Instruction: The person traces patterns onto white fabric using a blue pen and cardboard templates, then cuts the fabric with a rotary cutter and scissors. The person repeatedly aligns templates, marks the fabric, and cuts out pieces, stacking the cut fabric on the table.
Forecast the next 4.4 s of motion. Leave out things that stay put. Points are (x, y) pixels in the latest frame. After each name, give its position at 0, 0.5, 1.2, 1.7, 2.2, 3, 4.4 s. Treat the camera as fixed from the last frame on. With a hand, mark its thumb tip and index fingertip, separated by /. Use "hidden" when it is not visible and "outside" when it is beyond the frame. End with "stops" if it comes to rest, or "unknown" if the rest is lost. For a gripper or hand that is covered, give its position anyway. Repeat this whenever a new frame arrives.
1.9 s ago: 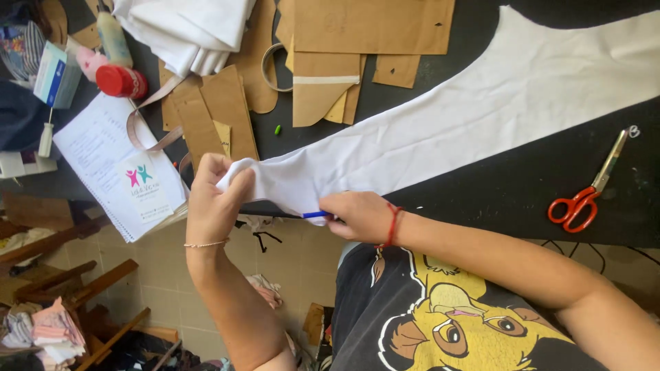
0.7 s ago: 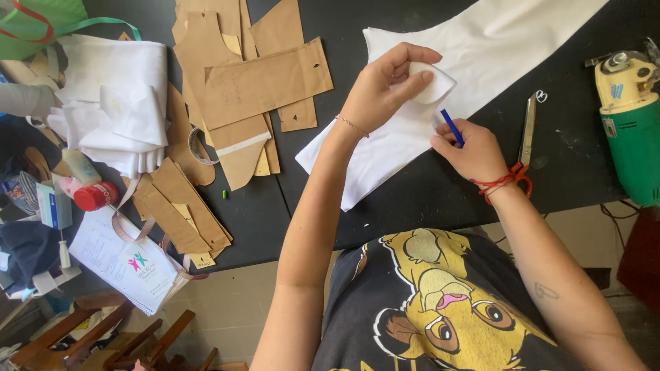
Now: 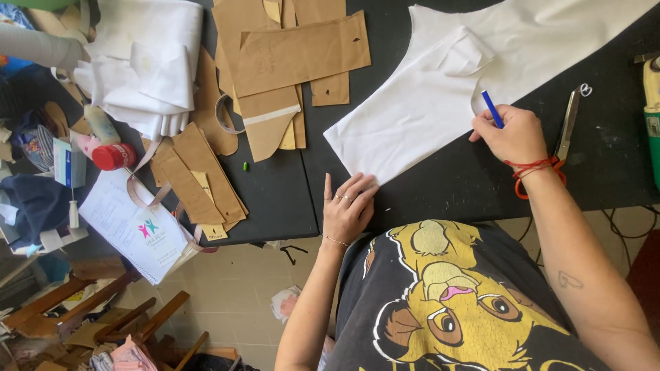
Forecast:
long white fabric: (480, 72) (470, 73) (471, 69) (471, 69) (471, 69) (489, 65) (496, 61)
blue pen: (494, 111) (492, 111) (510, 112) (481, 104) (498, 84) (533, 41) (527, 59)
brown cardboard sleeve template: (302, 55) (302, 55) (282, 40) (396, 123) (407, 128) (283, 91) (326, 98)
left hand: (370, 193)/(377, 187) (363, 164)/(352, 190) (281, 75)/(287, 49) (348, 158)/(336, 144) (349, 176)/(342, 184) (295, 171)/(295, 181) (316, 172)/(313, 184)
right hand: (479, 126)/(474, 134) (485, 119)/(493, 129) (482, 115)/(484, 125) (454, 117)/(459, 98) (478, 94)/(478, 91) (497, 55)/(519, 51) (493, 78)/(514, 76)

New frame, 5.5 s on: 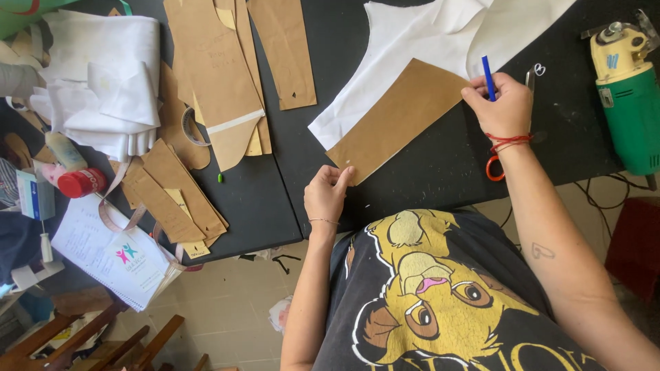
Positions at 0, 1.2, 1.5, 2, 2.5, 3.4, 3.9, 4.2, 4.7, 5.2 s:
blue pen: (489, 80) (501, 71) (519, 53) (352, 128) (464, 29) (570, 117) (554, 110) (544, 106) stops
brown cardboard sleeve template: (400, 118) (403, 112) (397, 111) (397, 111) (397, 111) (397, 111) (587, 61) outside stops
green electric rotary cutter: (626, 98) (626, 98) (626, 98) (626, 98) (626, 98) (626, 98) (626, 98) (626, 98) (634, 98) (549, 129)
left hand: (352, 169)/(343, 178) (377, 160)/(385, 148) (373, 162)/(383, 147) (373, 170)/(383, 156) (375, 167)/(387, 148) (439, 113)/(438, 85) (556, 71)/(567, 34) (455, 137)/(447, 93) (470, 132)/(465, 98) (465, 127)/(464, 95)
right hand: (465, 90)/(473, 83) (482, 78)/(482, 84) (507, 48)/(480, 62) (338, 138)/(333, 133) (435, 46)/(434, 40) (555, 116)/(569, 148) (599, 118)/(623, 97) outside (619, 115)/(652, 94) (512, 143)/(541, 118)

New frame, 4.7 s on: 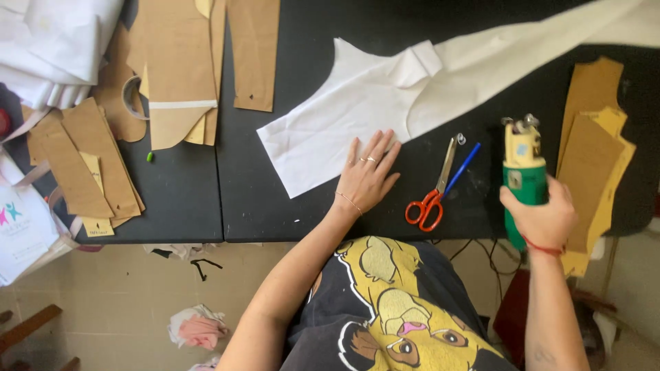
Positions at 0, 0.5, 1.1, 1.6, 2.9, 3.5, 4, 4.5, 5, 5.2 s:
green electric rotary cutter: (525, 180) (462, 188) (464, 168) (462, 149) (376, 72) (402, 239) (313, 272) (318, 256) (336, 227) (341, 211)
left hand: (400, 173)/(400, 141) (397, 167)/(400, 138) (394, 166)/(398, 141) (392, 166)/(396, 142) (359, 179)/(353, 170) (320, 239)/(339, 227) (279, 213)/(289, 205) stops
right hand: (510, 189)/(534, 180) (429, 190)/(456, 176) (432, 172)/(454, 158) (430, 159)/(446, 140) (348, 88)/(366, 79) (365, 237)/(383, 228) (268, 260)/(307, 261) (276, 237)/(311, 247) (287, 209)/(321, 222) (292, 192)/(326, 206)

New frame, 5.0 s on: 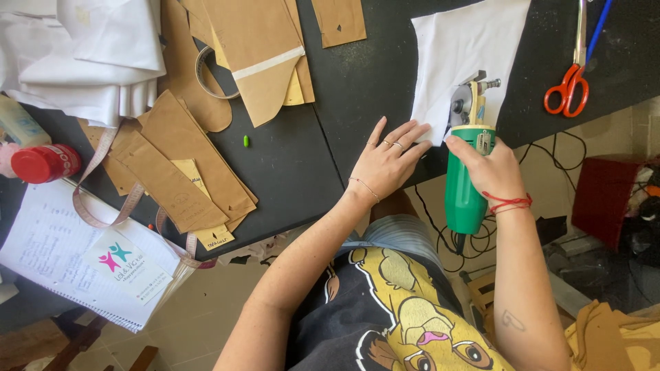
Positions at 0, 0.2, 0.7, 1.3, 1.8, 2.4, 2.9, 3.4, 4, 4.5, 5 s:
green electric rotary cutter: (470, 153) (472, 133) (480, 82) (499, 57) outside outside (652, 51) stops
red-handled scissors: (574, 69) (574, 69) (574, 69) (574, 69) (574, 69) (554, 95) (584, 73) (556, 174) (537, 162) (516, 160) (499, 159)
small white fabric strip: (433, 77) (433, 77) (433, 77) (433, 77) (418, 129) (257, 273) hidden hidden hidden hidden hidden
left hand: (416, 154)/(430, 143) (417, 154)/(430, 142) (417, 152)/(429, 143) (423, 156)/(432, 147) (409, 183)/(413, 187) (254, 288)/(254, 294) (300, 250)/(299, 250) (482, 119)/(510, 97) (477, 137)/(508, 98) (477, 140)/(507, 97) (471, 141)/(499, 101)
right hand: (441, 140)/(468, 147) (443, 117)/(470, 127) (447, 66)/(479, 78) (480, 51)/(492, 47) (645, 67)/outside (537, 84)/(549, 73) (565, 102)/(590, 73) (554, 202)/(570, 169) (532, 197)/(558, 159) (513, 190)/(536, 162) (504, 188)/(515, 156)

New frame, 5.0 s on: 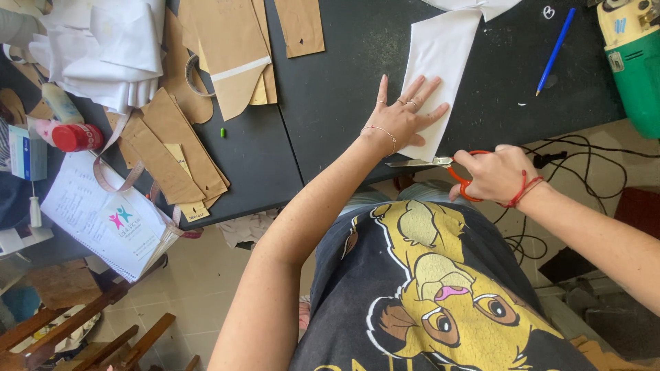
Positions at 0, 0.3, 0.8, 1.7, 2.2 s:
red-handled scissors: (450, 165) (448, 166) (444, 165) (432, 163) (531, 111)
left hand: (423, 146)/(449, 109) (423, 146)/(450, 109) (425, 145)/(451, 108) (423, 144)/(451, 107) (430, 102)/(422, 104)
right hand: (456, 194)/(465, 164) (451, 199)/(462, 163) (444, 197)/(458, 165) (437, 196)/(444, 160) (529, 137)/(534, 118)

